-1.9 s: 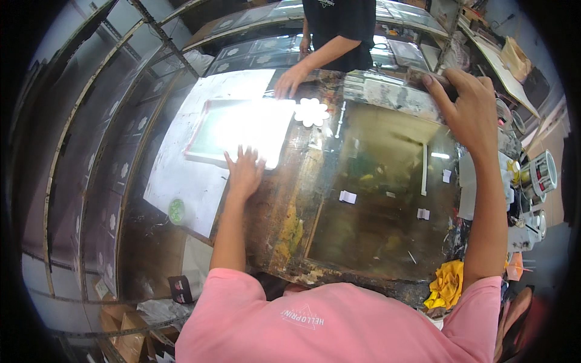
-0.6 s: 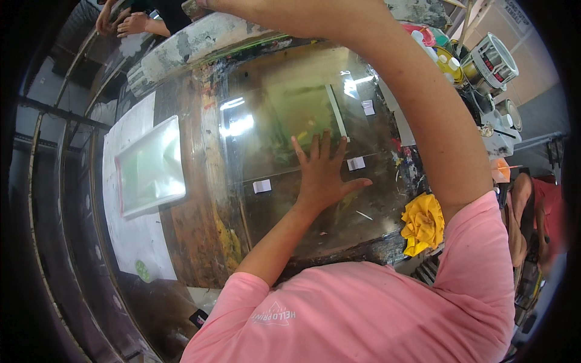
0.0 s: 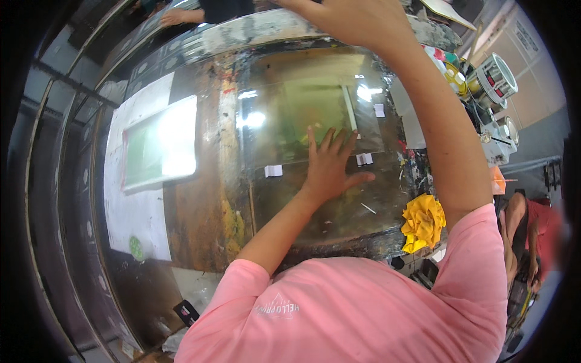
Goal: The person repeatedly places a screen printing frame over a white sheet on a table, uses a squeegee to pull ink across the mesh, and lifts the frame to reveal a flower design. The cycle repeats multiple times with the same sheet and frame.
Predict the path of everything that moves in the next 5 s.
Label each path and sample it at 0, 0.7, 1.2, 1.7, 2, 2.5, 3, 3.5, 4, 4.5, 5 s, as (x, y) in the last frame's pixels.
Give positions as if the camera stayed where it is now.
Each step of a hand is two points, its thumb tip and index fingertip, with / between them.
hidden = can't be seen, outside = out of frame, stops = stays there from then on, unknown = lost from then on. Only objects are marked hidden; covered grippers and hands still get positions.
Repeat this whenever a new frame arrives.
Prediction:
screen printing frame: (304, 27) (316, 106) (315, 105) (316, 102) (318, 96) (293, 32) (281, 30) (275, 38) (292, 45) (297, 26) (291, 19)
wooden squeegee: (297, 82) (327, 162) (307, 69) (325, 142) (322, 133) (295, 2) outside (303, 6) (305, 15) outside hidden
clear plastic sheet: (309, 116) hidden hidden hidden hidden (307, 118) (250, 117) (215, 108) (215, 108) hidden hidden
clear plastic sheet: hidden hidden hidden hidden hidden hidden hidden (161, 146) (198, 145) (306, 117) (307, 119)
left hand: (371, 178)/(353, 131) (291, 187)/(258, 165) (293, 191)/(255, 156) (291, 185)/(252, 155) (278, 158)/(246, 134) (297, 174)/(258, 150) (199, 140)/(186, 128) (191, 167)/(185, 162) (272, 166)/(250, 141) (370, 180)/(351, 133) (373, 181)/(350, 135)
right hand: outside (320, 176)/(322, 159) (298, 73)/(308, 68) (315, 144)/(323, 131) (317, 140)/(330, 124) (288, 3)/outside outside (296, 8)/(327, 5) (297, 13)/(317, 3) outside/(323, 3) outside

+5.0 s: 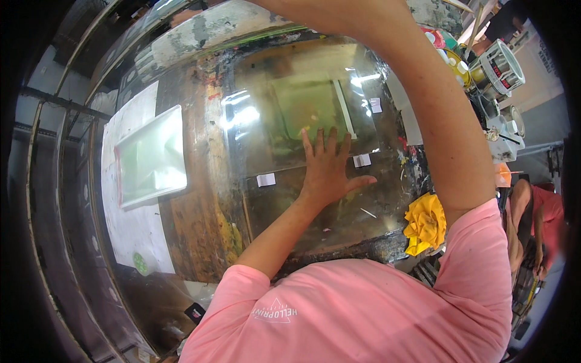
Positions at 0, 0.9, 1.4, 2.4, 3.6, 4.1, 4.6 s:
screen printing frame: (259, 18) (261, 26) (275, 33) (282, 31) (307, 106) (308, 102) (302, 92)
wooden squeegee: hidden hidden (257, 2) outside (293, 65) (317, 137) (298, 80)
clear plastic sheet: (298, 120) (298, 119) (297, 123) (299, 120) hidden hidden (298, 157)
left hand: (373, 182)/(345, 134) (373, 181)/(349, 136) (338, 157)/(308, 120) (346, 164)/(323, 128) (289, 197)/(249, 169) (289, 190)/(242, 162) (256, 147)/(205, 123)
right hand: outside outside outside outside (281, 72)/(299, 65) (309, 146)/(318, 131) (287, 85)/(312, 68)

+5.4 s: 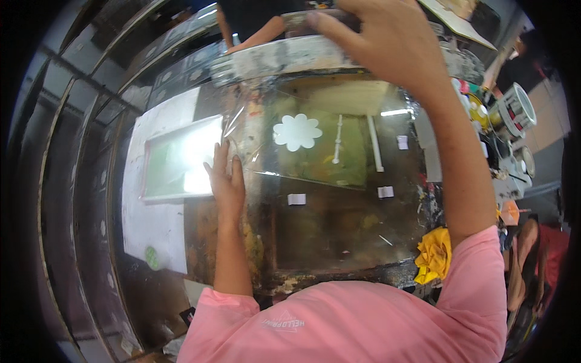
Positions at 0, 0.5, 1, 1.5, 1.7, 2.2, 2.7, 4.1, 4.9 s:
screen printing frame: (331, 54) (311, 66) (313, 69) (330, 70) (340, 72) (328, 59) (330, 64) (326, 87) (344, 135)
wooden squeegee: (325, 22) (337, 32) (336, 38) (327, 34) (326, 35) hidden hidden (326, 54) (350, 177)
clear plastic sheet: (295, 138) (229, 122) (229, 122) hidden hidden hidden hidden hidden hidden
clear plastic sheet: hidden (182, 160) (182, 163) (303, 144) (332, 145) (331, 147) (333, 148) (333, 148) hidden
left hand: (237, 157)/(227, 141) (196, 165)/(180, 152) (188, 173)/(187, 166) (355, 202)/(338, 162) (381, 210)/(364, 163) (386, 214)/(368, 167) (387, 212)/(374, 164) (372, 223)/(352, 176) (315, 206)/(283, 181)
right hand: (320, 20)/(354, 27) (331, 36)/(359, 31) (328, 37)/(360, 35) (322, 36)/(357, 40) (322, 34)/(354, 39) (318, 18)/(355, 28) (319, 31)/(360, 39) (322, 54)/(350, 47) (344, 186)/(353, 174)

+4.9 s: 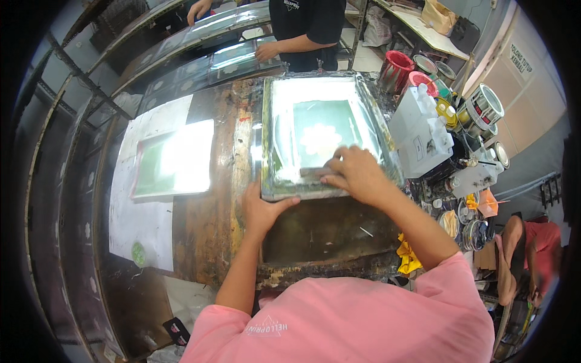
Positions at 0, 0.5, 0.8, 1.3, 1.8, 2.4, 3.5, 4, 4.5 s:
screen printing frame: (324, 136) (323, 141) (322, 137) (323, 137) (324, 105) (311, 63) (297, 69) (317, 75) (306, 67)
wooden squeegee: (330, 172) (326, 138) (313, 92) (327, 178) (316, 93) (307, 35) (313, 42) (305, 47) hidden
clear plastic sheet: hidden hidden hidden hidden (314, 155) (296, 130) (197, 90) hidden hidden
clear plastic sheet: hidden hidden hidden hidden hidden hidden (187, 162) (311, 148) (312, 151)
left hand: (298, 202)/(268, 180) (298, 216)/(267, 188) (301, 215)/(262, 179) (298, 209)/(262, 177) (291, 168)/(247, 139) (245, 151)/(230, 138) (222, 174)/(218, 165) (365, 201)/(347, 161) (373, 207)/(356, 166)
right hand: (325, 180)/(333, 171) (313, 148)/(319, 137) (307, 99)/(315, 95) (320, 187)/(330, 175) (309, 92)/(329, 85) (297, 35)/(328, 38) (303, 47)/(327, 39) (292, 44)/(314, 29) (291, 37)/(326, 43)

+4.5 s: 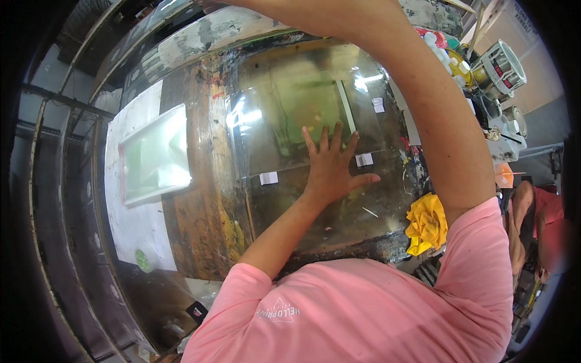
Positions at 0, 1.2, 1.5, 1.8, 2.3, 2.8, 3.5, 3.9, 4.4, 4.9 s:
screen printing frame: (259, 25) (279, 33) (291, 40) (289, 33) (270, 28) (276, 33) (271, 30) (290, 52) (311, 104) (313, 107)
wooden squeegee: hidden (246, 3) (256, 9) (256, 5) outside (252, 1) (262, 12) (267, 18) (319, 167) (295, 63)
clear plastic sheet: (300, 120) (300, 120) (301, 125) (301, 121) (302, 121) (301, 121) (295, 122) (298, 142) stops
left hand: (377, 180)/(354, 133) (356, 157)/(326, 115) (313, 146)/(287, 117) (364, 174)/(341, 133) (367, 177)/(342, 136) (368, 176)/(344, 136) (372, 174)/(347, 136) (297, 131)/(270, 119) (291, 190)/(253, 166) (291, 196)/(250, 167)
right hand: outside (226, 6)/outside (233, 18)/outside (227, 6)/outside (222, 3)/outside (229, 5)/outside (238, 3)/outside (256, 26)/(295, 2) (315, 178)/(318, 161) (287, 70)/(297, 64)

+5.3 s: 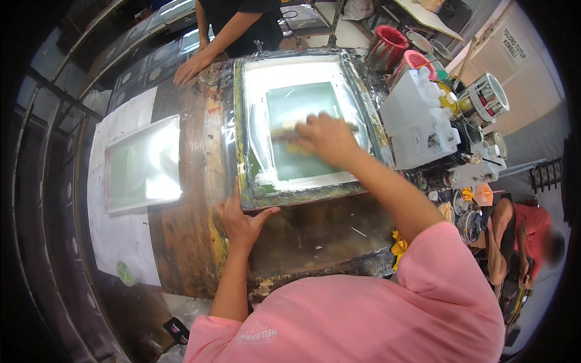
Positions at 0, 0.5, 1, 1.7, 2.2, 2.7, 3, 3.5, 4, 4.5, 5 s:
screen printing frame: (307, 129) (318, 103) (293, 33) (270, 58) (268, 50) (300, 51) (295, 45) (290, 45) (306, 129) (305, 131) (302, 125)
wooden squeegee: (310, 132) (305, 90) outside (304, 21) (300, 12) (292, 14) (288, 10) (307, 116) (314, 172) (306, 122) (302, 91)
clear plastic sheet: (305, 164) (305, 164) (296, 132) (193, 123) (193, 123) hidden hidden hidden hidden hidden hidden
clear plastic sheet: hidden hidden hidden (142, 167) (142, 167) (285, 141) (294, 143) (295, 142) hidden hidden hidden
left hand: (278, 212)/(235, 180) (258, 168)/(212, 138) (258, 152)/(232, 134) (161, 181)/(146, 167) (157, 175)/(160, 170) (342, 194)/(315, 150) (358, 201)/(335, 154) (357, 200)/(338, 159) (283, 200)/(246, 171) (282, 216)/(244, 184) (283, 212)/(239, 181)
right hand: (293, 143)/(304, 131) (296, 98)/(319, 77) outside/(322, 7) (292, 23)/(325, 13) (285, 20)/(321, 11) (270, 19)/(314, 18) (272, 5)/(326, 19) (265, 10)/(318, 23) (310, 182)/(317, 165) (291, 136)/(300, 123) (292, 102)/(299, 92)

